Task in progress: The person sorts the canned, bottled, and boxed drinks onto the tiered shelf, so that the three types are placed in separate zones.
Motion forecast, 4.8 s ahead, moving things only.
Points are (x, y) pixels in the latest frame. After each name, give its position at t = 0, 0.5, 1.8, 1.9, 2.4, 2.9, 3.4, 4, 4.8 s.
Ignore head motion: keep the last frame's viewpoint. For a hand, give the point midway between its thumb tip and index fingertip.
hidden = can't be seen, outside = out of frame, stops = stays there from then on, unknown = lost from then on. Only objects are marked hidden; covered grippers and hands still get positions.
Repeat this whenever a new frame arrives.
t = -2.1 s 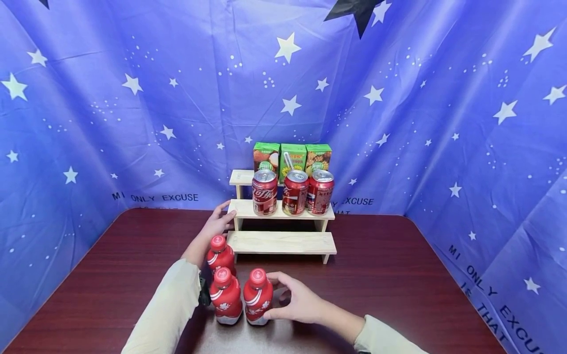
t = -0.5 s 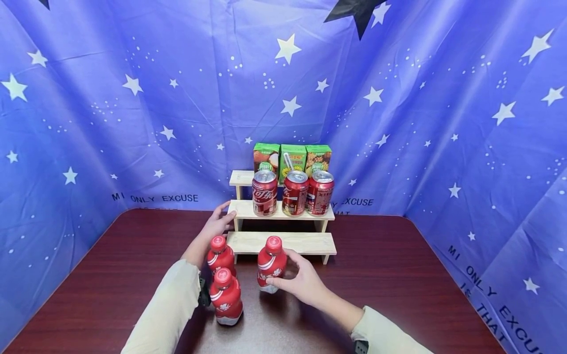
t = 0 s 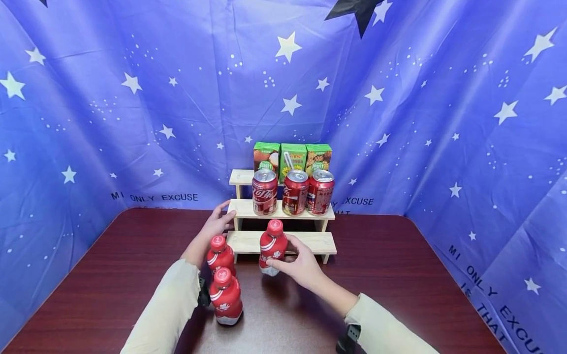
red plastic bottle: (273, 248) (271, 238) (268, 222) stops
right hand: (276, 250) (274, 239) (271, 223) (271, 222) (273, 222) (278, 231) (273, 251) (254, 278) (229, 297)

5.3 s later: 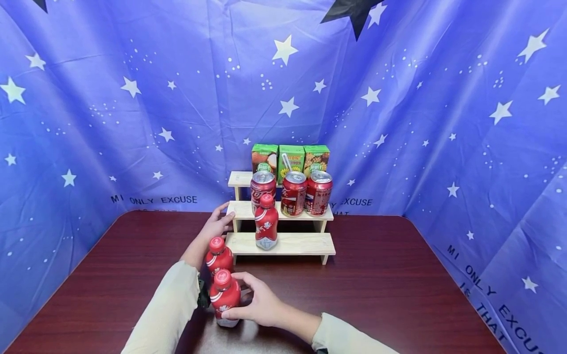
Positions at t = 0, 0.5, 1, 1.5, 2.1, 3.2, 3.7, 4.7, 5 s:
red plastic bottle: (225, 299) (237, 290) (252, 281) (265, 271) (282, 255) (294, 228) (292, 222) stops
right hand: (228, 297) (239, 288) (254, 279) (268, 269) (285, 252) (299, 224) (298, 219) (301, 228) (300, 234)

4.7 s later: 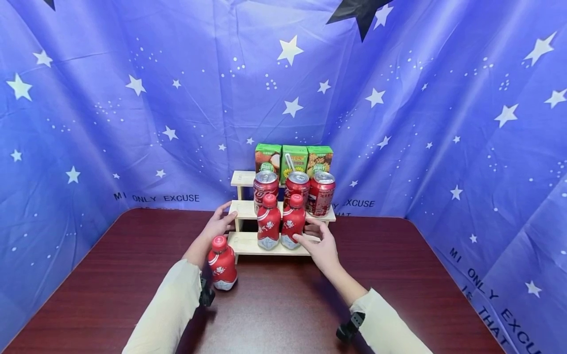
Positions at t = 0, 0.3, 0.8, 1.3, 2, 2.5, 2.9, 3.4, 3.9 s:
red plastic bottle: (222, 264) (222, 264) (222, 264) (222, 264) (222, 264) (221, 264) (225, 264) (232, 265) (245, 264)
right hand: (304, 228) (303, 234) (283, 248) (254, 258) (231, 261) (223, 261) (227, 262) (233, 262) (248, 262)

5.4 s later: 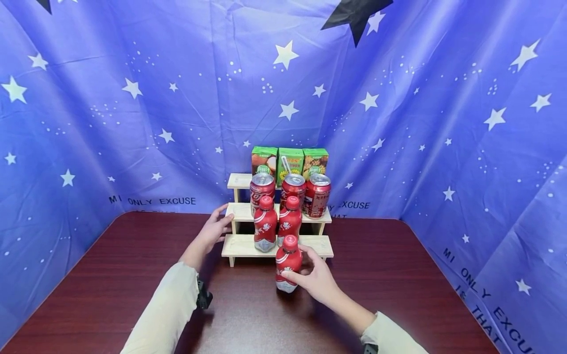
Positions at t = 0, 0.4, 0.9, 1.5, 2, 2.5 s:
red plastic bottle: (288, 264) (303, 256) (319, 242) (324, 229) (320, 226) (318, 225)
right hand: (291, 261) (308, 253) (324, 240) (330, 226) (326, 222) (323, 221)

